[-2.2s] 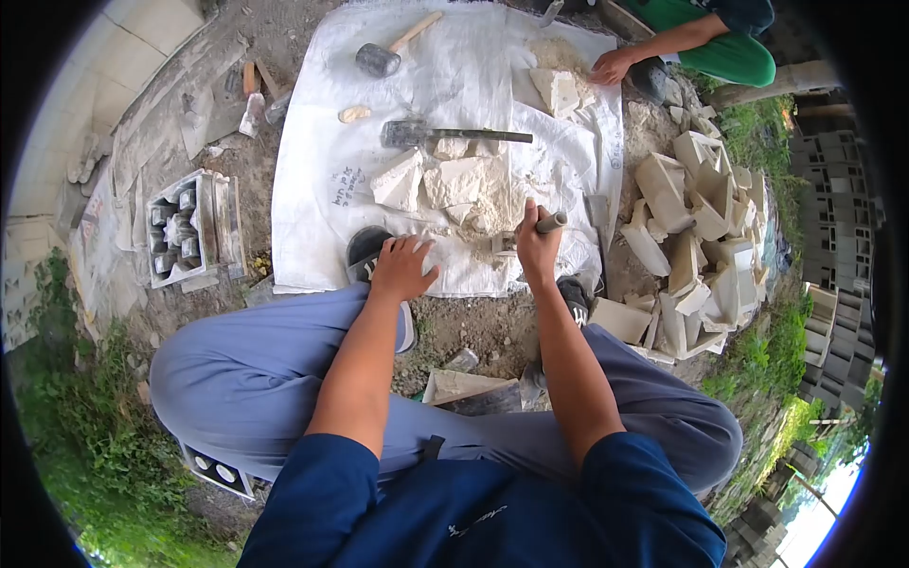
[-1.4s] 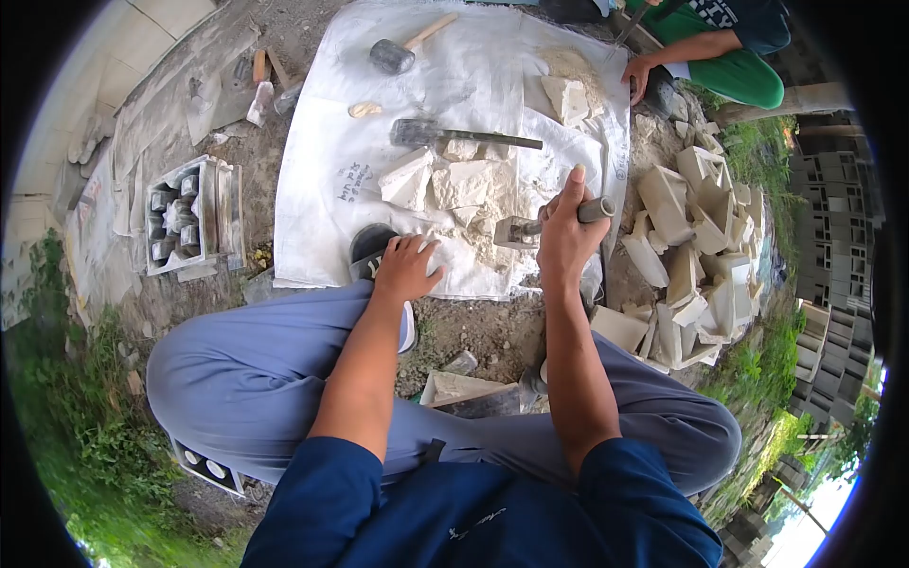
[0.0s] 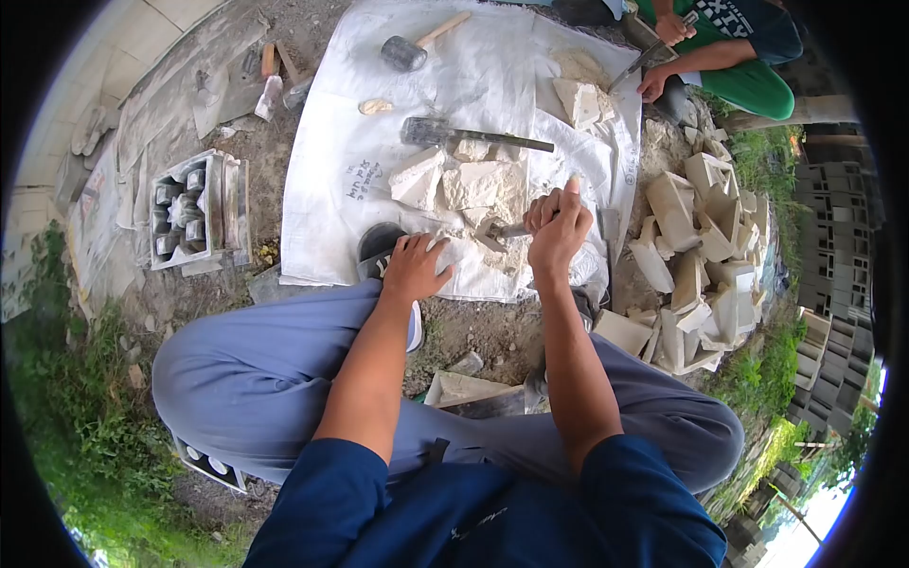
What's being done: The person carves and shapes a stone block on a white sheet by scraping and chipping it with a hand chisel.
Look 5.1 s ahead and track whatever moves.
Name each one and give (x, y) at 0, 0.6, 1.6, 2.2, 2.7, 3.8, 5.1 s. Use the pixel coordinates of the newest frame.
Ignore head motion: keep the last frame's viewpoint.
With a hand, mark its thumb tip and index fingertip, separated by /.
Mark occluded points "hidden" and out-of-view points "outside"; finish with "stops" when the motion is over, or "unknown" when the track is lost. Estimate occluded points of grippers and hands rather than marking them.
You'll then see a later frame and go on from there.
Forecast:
metal hammer with pipe handle: (525, 229) (541, 231) (518, 246) (525, 249) (527, 256) (541, 251) (519, 249)
right hand: (578, 181)/(555, 226) (587, 166)/(558, 212) (541, 202)/(527, 237) (538, 207)/(531, 241) (544, 215)/(530, 246) (550, 207)/(543, 241) (521, 214)/(524, 245)

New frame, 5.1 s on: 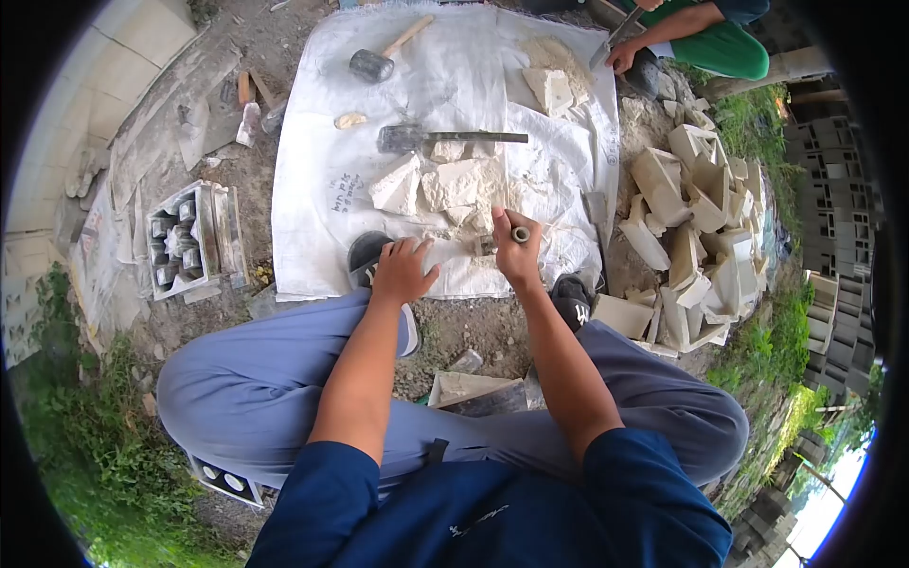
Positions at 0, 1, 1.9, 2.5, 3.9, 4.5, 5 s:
right hand: (494, 207)/(502, 237) (513, 191)/(511, 228) (510, 186)/(513, 226) (518, 183)/(518, 225) (506, 201)/(512, 231) (504, 183)/(513, 223) (488, 214)/(505, 227)

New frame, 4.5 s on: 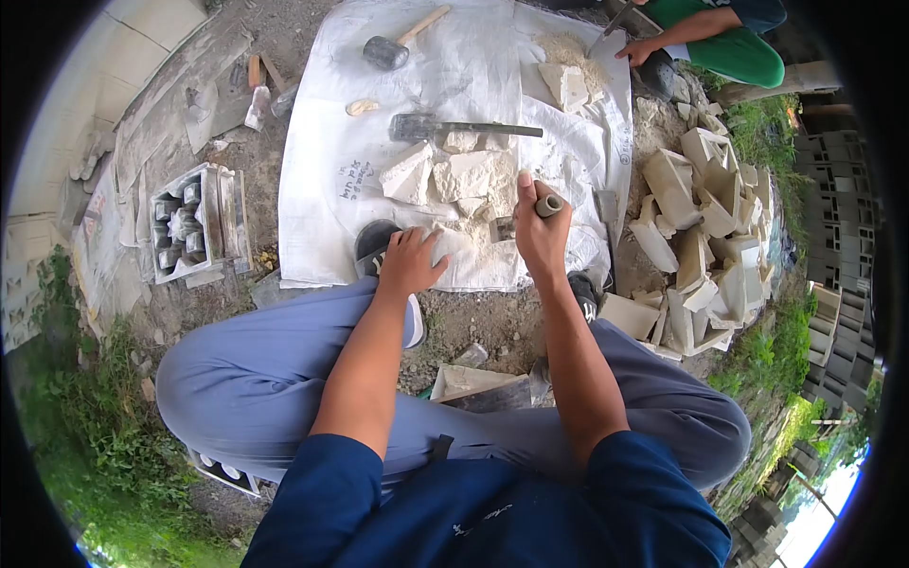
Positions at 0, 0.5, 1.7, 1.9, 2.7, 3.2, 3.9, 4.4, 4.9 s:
metal hammer with pipe handle: (517, 223) (513, 226) (602, 207) (597, 209) (557, 185) (546, 196) (542, 184) (525, 168) (524, 168)
left hand: (446, 257)/(439, 229) (447, 257)/(440, 228) (431, 273)/(420, 230) stops
right hand: (521, 176)/(528, 217) (502, 207)/(518, 221) (635, 175)/(618, 213) (648, 175)/(622, 217) (598, 143)/(572, 182) (565, 146)/(558, 186) (555, 132)/(557, 173) (536, 122)/(539, 156) (540, 126)/(538, 164)

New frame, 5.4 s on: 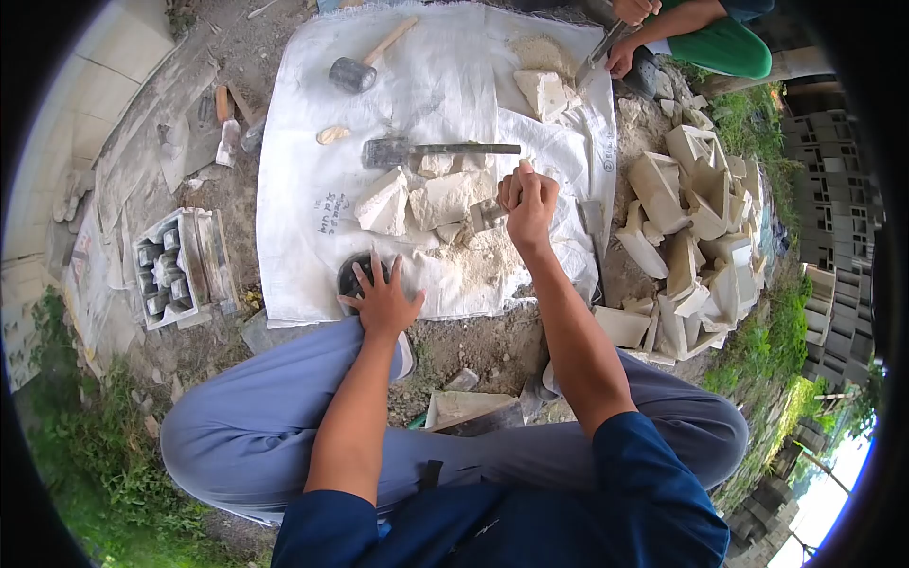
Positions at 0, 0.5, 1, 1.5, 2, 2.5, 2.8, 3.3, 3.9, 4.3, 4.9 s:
metal hammer with pipe handle: (498, 210) (494, 222) (483, 222) (484, 223) (498, 222) (499, 216) (489, 217) (489, 228) (494, 231) (502, 235) (513, 241)
right hand: (525, 160)/(518, 205) (511, 167)/(511, 215) (500, 159)/(502, 209) (502, 160)/(508, 210) (507, 171)/(513, 211) (511, 170)/(519, 211) (487, 170)/(489, 195) (486, 182)/(491, 212) (475, 197)/(493, 220) (554, 212)/(520, 221) (605, 202)/(576, 193)

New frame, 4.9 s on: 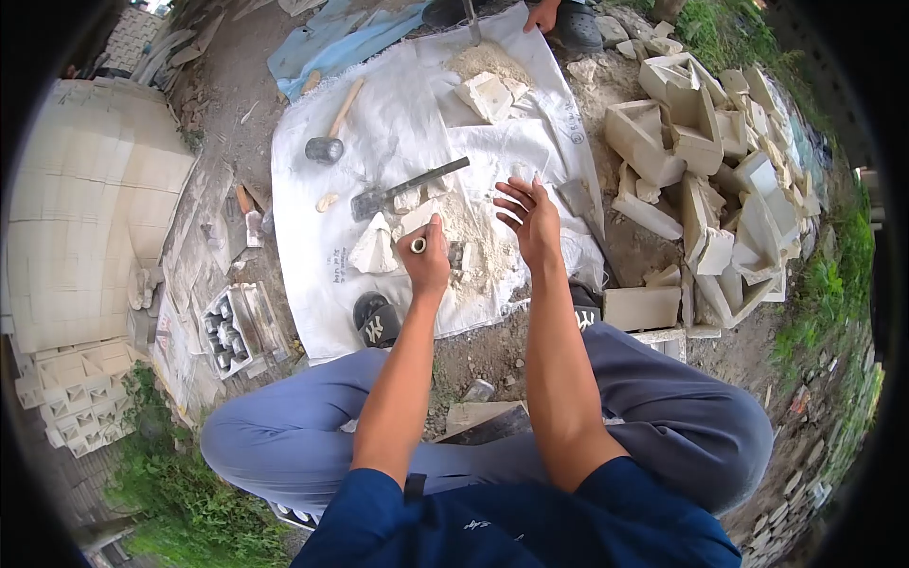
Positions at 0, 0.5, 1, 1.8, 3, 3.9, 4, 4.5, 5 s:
metal hammer with pipe handle: (442, 251) (459, 271) (441, 267) (435, 269) (441, 280) (447, 268) (442, 261) (443, 268) (435, 268)
left hand: (434, 215)/(443, 245) (443, 235)/(450, 268) (411, 234)/(432, 269) (408, 235)/(424, 267) (432, 251)/(445, 277) (432, 235)/(443, 266) (432, 231)/(440, 266) (425, 231)/(440, 269) (417, 232)/(431, 269)
right hand: (537, 179)/(510, 182) (559, 177)/(532, 175) (554, 162)/(523, 161) (553, 158)/(521, 155) (563, 165)/(533, 160) stops

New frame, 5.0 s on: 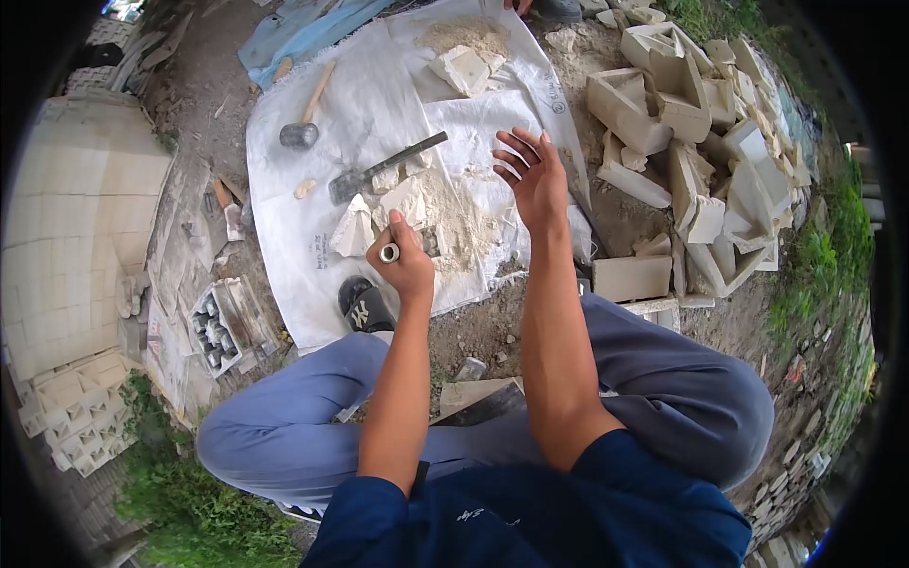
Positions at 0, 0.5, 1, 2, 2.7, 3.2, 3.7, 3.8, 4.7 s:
metal hammer with pipe handle: (415, 247) (420, 247) (437, 262) (435, 247) (424, 206) (415, 189) (403, 228) (420, 240) (393, 251)
left hand: (393, 211)/(411, 249) (391, 218)/(414, 250) (410, 238)/(431, 271) (418, 223)/(433, 252) (396, 172)/(412, 209) (379, 147)/(393, 187) (365, 197)/(379, 238) (397, 208)/(402, 243) (354, 220)/(365, 255)

